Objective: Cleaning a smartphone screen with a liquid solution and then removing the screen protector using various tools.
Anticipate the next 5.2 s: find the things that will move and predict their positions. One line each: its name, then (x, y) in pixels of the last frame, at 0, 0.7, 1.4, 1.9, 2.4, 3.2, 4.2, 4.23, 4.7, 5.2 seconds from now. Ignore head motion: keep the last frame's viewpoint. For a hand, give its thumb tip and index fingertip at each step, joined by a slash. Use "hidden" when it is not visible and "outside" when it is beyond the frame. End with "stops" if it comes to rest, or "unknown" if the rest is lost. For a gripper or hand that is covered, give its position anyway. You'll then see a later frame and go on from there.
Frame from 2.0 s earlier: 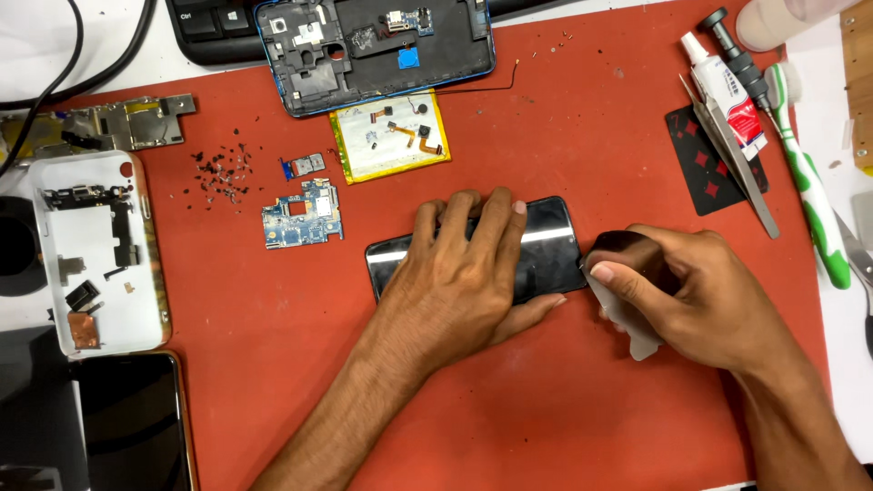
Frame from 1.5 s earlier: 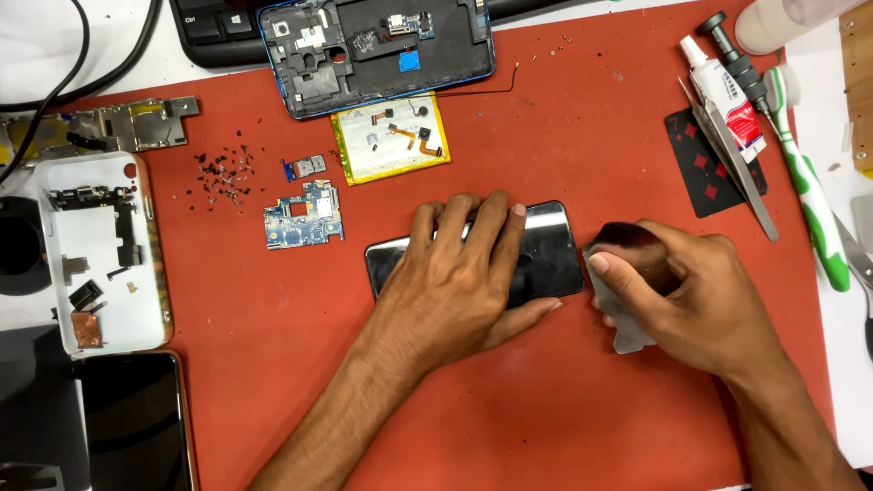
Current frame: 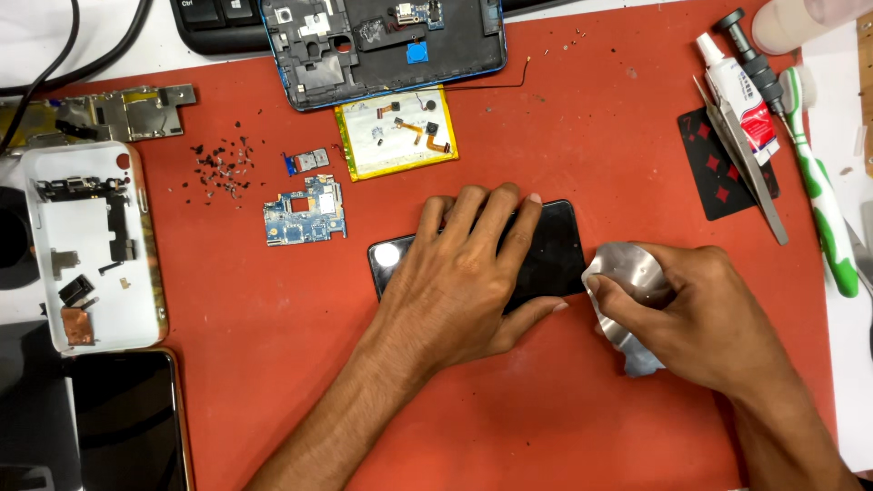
right hand: (594, 284)/(588, 290) (599, 289)/(596, 289) (594, 276)/(595, 281) (596, 278)/(599, 296) (593, 284)/(613, 320) (588, 249)/(613, 293) (581, 223)/(612, 257) (581, 225)/(614, 257) (579, 217)/(618, 248) (577, 238)/(614, 270)

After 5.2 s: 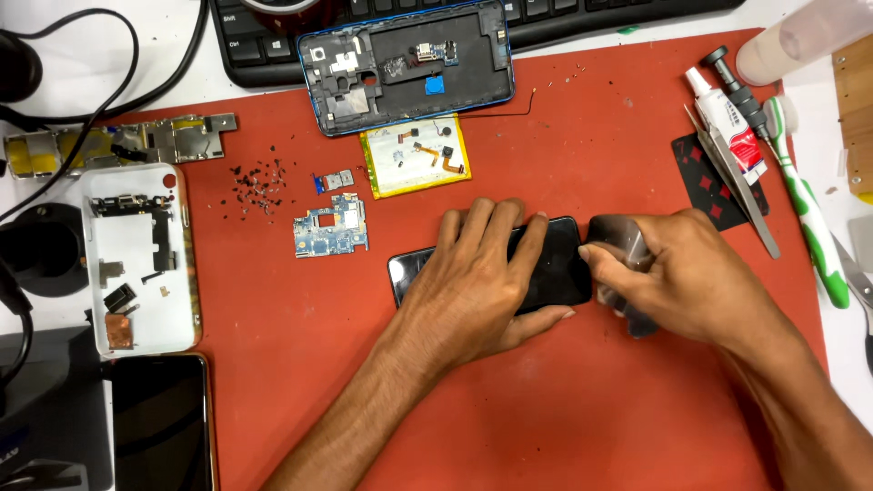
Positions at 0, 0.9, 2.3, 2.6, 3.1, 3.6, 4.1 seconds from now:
right hand: (582, 252)/(617, 281) (581, 247)/(613, 281) (584, 255)/(614, 295) (589, 248)/(614, 285) (581, 224)/(600, 260) (577, 222)/(598, 254) (580, 241)/(618, 274)

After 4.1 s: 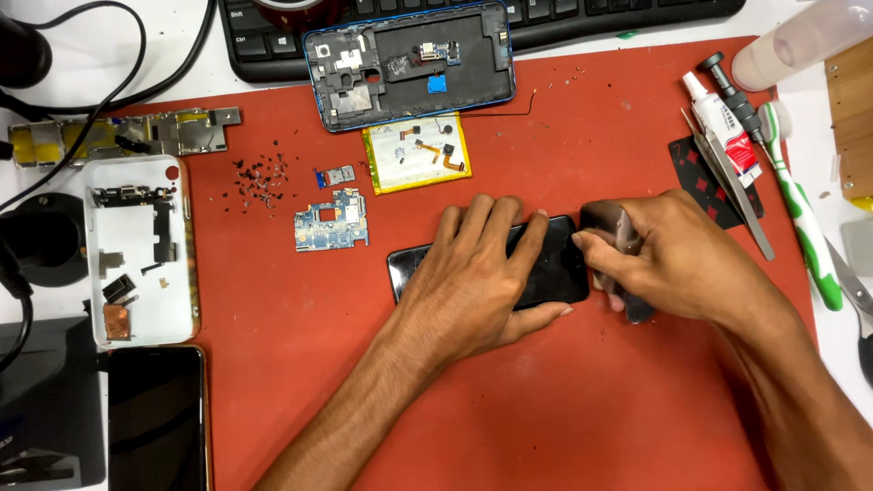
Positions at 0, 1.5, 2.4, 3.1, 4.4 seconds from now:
right hand: (578, 240)/(615, 272) (587, 283)/(624, 312) (601, 304)/(629, 335) (592, 270)/(612, 316) (603, 281)/(614, 325)

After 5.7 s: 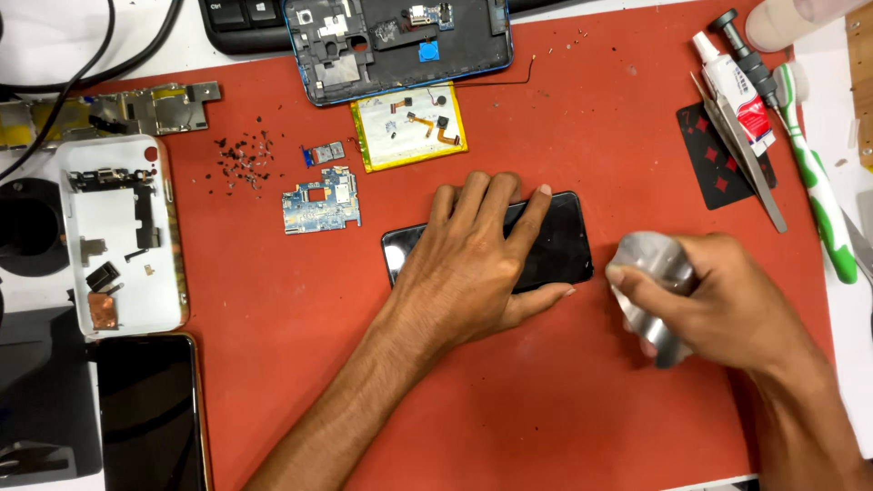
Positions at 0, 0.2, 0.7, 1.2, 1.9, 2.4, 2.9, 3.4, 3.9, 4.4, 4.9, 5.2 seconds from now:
right hand: (607, 282)/(629, 315) (615, 236)/(617, 276) (594, 272)/(621, 255) (598, 265)/(618, 252) (594, 252)/(622, 248) (593, 264)/(616, 242) (590, 263)/(615, 247) (595, 260)/(619, 242) (594, 242)/(608, 278) (593, 246)/(609, 288) (609, 267)/(646, 295) (601, 275)/(618, 306)

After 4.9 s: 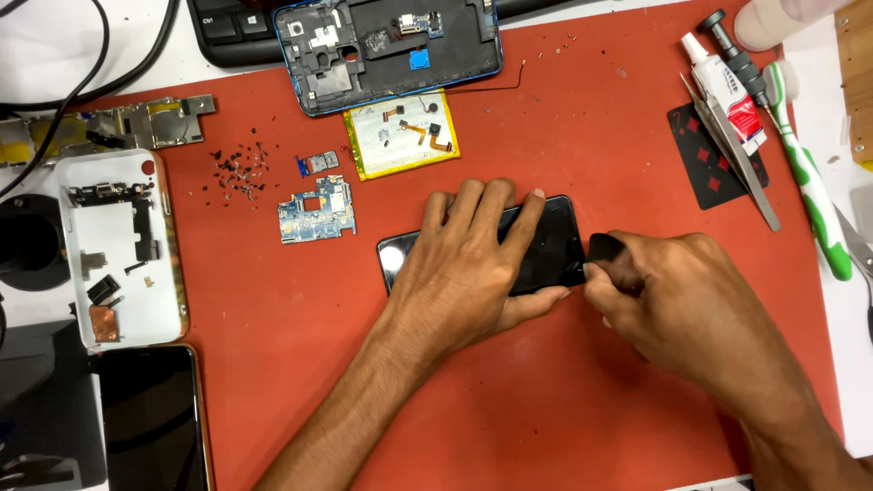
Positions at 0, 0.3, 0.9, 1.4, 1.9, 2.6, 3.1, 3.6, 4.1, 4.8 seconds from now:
right hand: (604, 269)/(641, 296) (596, 277)/(614, 307) (598, 270)/(644, 300) (587, 229)/(624, 260) (583, 226)/(631, 257) (577, 203)/(580, 192) (605, 188)/(605, 225) (583, 212)/(611, 207) (581, 218)/(608, 191) (608, 244)/(623, 228)

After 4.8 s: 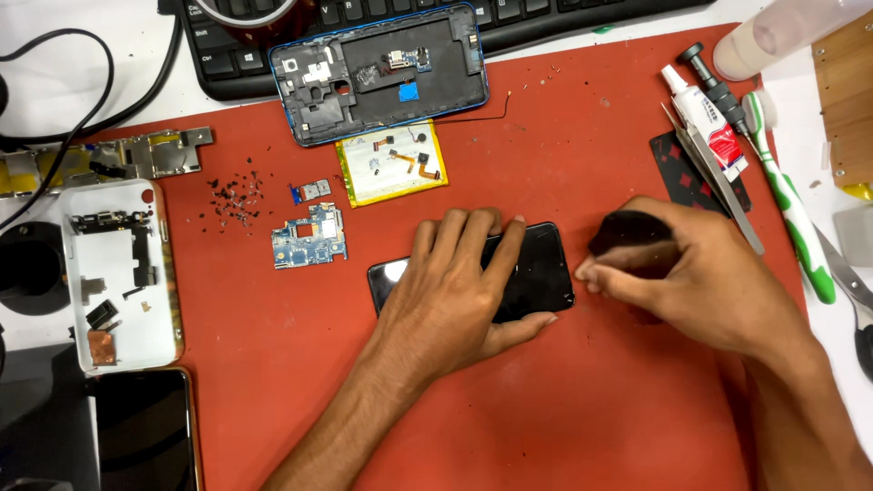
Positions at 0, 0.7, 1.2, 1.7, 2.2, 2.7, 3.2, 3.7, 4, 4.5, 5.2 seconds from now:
left hand: (553, 318)/(518, 232) (549, 314)/(516, 224) (552, 312)/(516, 224) (551, 315)/(516, 224) (552, 316)/(516, 225) (551, 315)/(516, 226) (552, 315)/(516, 227) (553, 313)/(517, 223) (551, 315)/(516, 223) (555, 311)/(515, 223) (551, 295)/(501, 210)
right hand: (593, 271)/(607, 256) (587, 281)/(602, 259) (580, 295)/(597, 271) (582, 295)/(595, 271) (584, 296)/(591, 266) (587, 291)/(600, 265) (582, 294)/(600, 270) (606, 266)/(629, 250) (585, 304)/(614, 288) (594, 304)/(600, 286) (580, 290)/(607, 275)

